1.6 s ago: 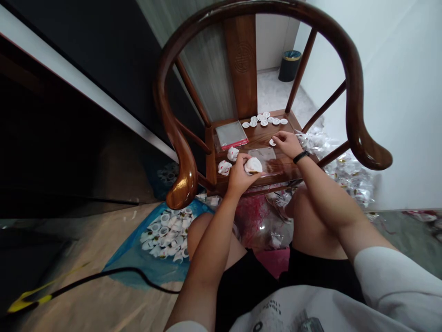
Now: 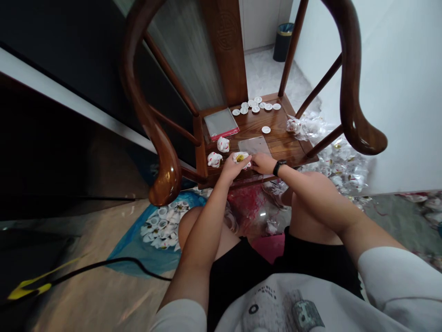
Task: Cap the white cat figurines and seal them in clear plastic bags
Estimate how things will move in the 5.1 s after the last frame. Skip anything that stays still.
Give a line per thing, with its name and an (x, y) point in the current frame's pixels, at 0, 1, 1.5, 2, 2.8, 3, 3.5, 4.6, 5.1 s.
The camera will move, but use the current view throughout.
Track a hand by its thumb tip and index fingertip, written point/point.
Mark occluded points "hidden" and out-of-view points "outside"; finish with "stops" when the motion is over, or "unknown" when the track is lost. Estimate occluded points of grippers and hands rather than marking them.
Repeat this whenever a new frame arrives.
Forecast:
white cat figurine: (241, 159) (243, 158) (242, 158) (241, 157) (257, 161) (272, 147) hidden (269, 165) (260, 160)
clear plastic bag: (254, 148) (254, 148) (254, 148) (254, 148) (254, 148) (254, 148) (261, 154) (261, 163) (254, 153)
left hand: (251, 157)/(244, 156) (253, 159)/(246, 157) (253, 158)/(245, 156) (252, 156)/(245, 155) (263, 163)/(254, 145) (261, 161)/(256, 147) (261, 164)/(263, 160) (266, 162)/(269, 159) (261, 165)/(263, 151)
right hand: (251, 167)/(250, 164) (263, 208)/(257, 207) unknown

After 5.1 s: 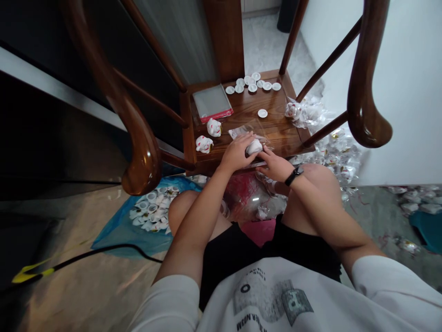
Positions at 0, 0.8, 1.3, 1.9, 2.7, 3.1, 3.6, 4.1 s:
white cat figurine: (254, 148) (254, 142) (252, 139) (252, 137) (252, 138) (253, 144) (252, 136) (251, 136)
clear plastic bag: (247, 140) (256, 140) (256, 141) (257, 139) (258, 139) (260, 142) (256, 132) (254, 136)
left hand: (255, 153)/(258, 138) (253, 148)/(255, 132) (248, 145)/(253, 133) (249, 143)/(250, 134) (246, 151)/(246, 151) (239, 135)/(233, 138) (234, 128)/(229, 133) (234, 128)/(229, 139)
right hand: (257, 169)/(255, 155) (258, 167)/(257, 150) (255, 170)/(255, 161) (252, 170)/(250, 161) (274, 150)/(263, 144) (273, 137)/(274, 139) (272, 130)/(272, 132) (270, 129)/(273, 139)

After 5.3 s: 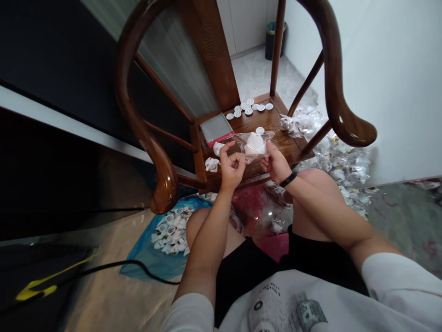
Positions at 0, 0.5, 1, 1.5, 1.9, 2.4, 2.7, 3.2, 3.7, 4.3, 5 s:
white cat figurine: (255, 144) (253, 147) (249, 149) (264, 143) (281, 132) stops
clear plastic bag: (251, 144) (250, 147) (248, 148) (264, 143) (281, 132) stops
white cat figurine: (212, 165) (212, 165) (212, 165) (212, 165) (211, 164) (209, 162) (212, 162) (214, 162) (202, 145) (217, 157) (224, 159)
round white cap: (260, 130) (260, 130) (260, 130) (260, 130) (260, 130) (260, 130) (260, 130) (260, 130) (260, 131) (240, 156) (226, 158)
left hand: (246, 157)/(233, 142) (241, 158)/(226, 142) (242, 158)/(243, 149) (261, 175)/(260, 151) (232, 157)/(231, 148) (215, 157)/(212, 148) (219, 164)/(205, 150) (217, 166)/(212, 154) (205, 147)/(197, 144) (234, 160)/(220, 148) (238, 164)/(231, 151)
right hand: (270, 139)/(268, 158) (269, 141)/(268, 160) (268, 141)/(263, 156) (266, 148)/(269, 142) (284, 134)/(287, 126) (279, 139)/(286, 136) (276, 137)/(284, 129) (274, 139)/(278, 127) (253, 148)/(255, 133) (239, 159)/(237, 159) (233, 168)/(221, 159)

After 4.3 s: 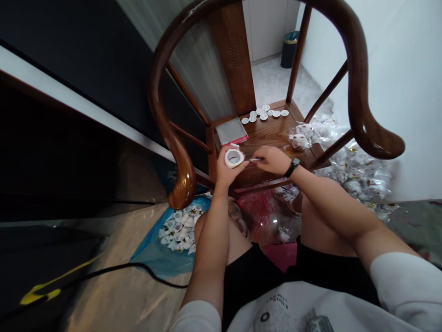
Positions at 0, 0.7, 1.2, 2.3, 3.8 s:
white cat figurine: (234, 159) (240, 162) (242, 167) (252, 167) (256, 168)
round white cap: (253, 160) (241, 161) (242, 166) (251, 166) hidden
left hand: (250, 163)/(237, 150) (253, 167)/(247, 154) (251, 172)/(247, 159) (256, 173)/(251, 148) (260, 175)/(257, 166)
right hand: (254, 162)/(251, 162) (248, 171)/(238, 161) (247, 171)/(242, 167) (248, 176)/(247, 160) (235, 139)/(234, 135)

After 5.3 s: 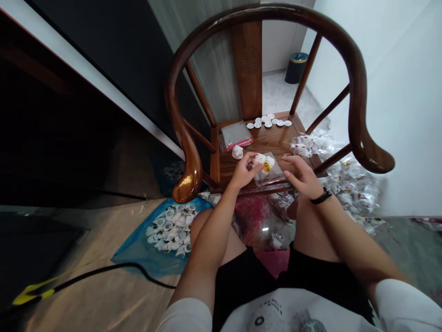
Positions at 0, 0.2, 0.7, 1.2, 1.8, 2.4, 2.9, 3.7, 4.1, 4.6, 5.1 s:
white cat figurine: (264, 163) (274, 168) (280, 182) (278, 179) (272, 177) (274, 173) (274, 180) (289, 182) (293, 173) (289, 171) (284, 173)
clear plastic bag: (269, 172) (269, 172) (266, 167) (267, 170) (265, 170) (268, 160) (270, 162) (270, 164) (269, 164) (269, 164) (267, 153)
left hand: (264, 165)/(259, 158) (275, 176)/(271, 162) (266, 175)/(268, 172) (265, 173)/(270, 173) (269, 173)/(273, 173) (264, 175)/(269, 171) (265, 179)/(272, 174) (268, 178)/(270, 175) (268, 175)/(270, 174) (265, 177)/(269, 175) (264, 171)/(269, 167)
right hand: (283, 174)/(279, 160) (280, 177)/(278, 159) (277, 183)/(278, 179) (277, 187)/(274, 176) (270, 184)/(274, 176) (276, 178)/(272, 170) (282, 170)/(272, 174) (284, 184)/(282, 179) (294, 170)/(291, 168) (288, 171)/(287, 165) (284, 178)/(283, 168)

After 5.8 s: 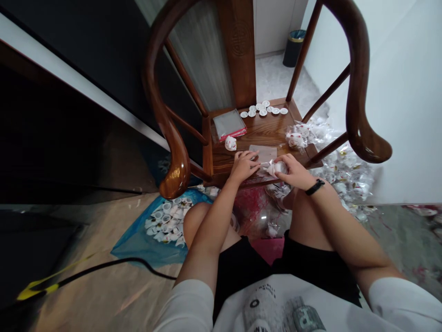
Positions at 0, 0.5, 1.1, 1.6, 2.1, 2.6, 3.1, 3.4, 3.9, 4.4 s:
white cat figurine: (278, 168) (266, 175) (263, 169) (261, 166) (261, 161) (260, 157) (263, 157) (261, 156) (256, 156) (256, 156)
clear plastic bag: (264, 159) (260, 157) (258, 159) (260, 164) (260, 162) (261, 160) (263, 160) (263, 160) (258, 160) (255, 160)
left hand: (260, 166)/(262, 166) (259, 159)/(260, 161) (263, 164)/(264, 163) (261, 167)/(264, 160) (260, 166)/(262, 152) (258, 163)/(258, 149) (261, 162)/(265, 151) (261, 163)/(262, 144) (253, 173)/(248, 149) (249, 175)/(247, 154)
right hand: (277, 173)/(274, 164) (269, 184)/(263, 171) (260, 174)/(265, 167) (261, 177)/(267, 176) (262, 186)/(262, 173) (261, 186)/(263, 178) (261, 186)/(260, 176) (262, 183)/(261, 175) (256, 178)/(256, 178) (253, 179)/(252, 176)

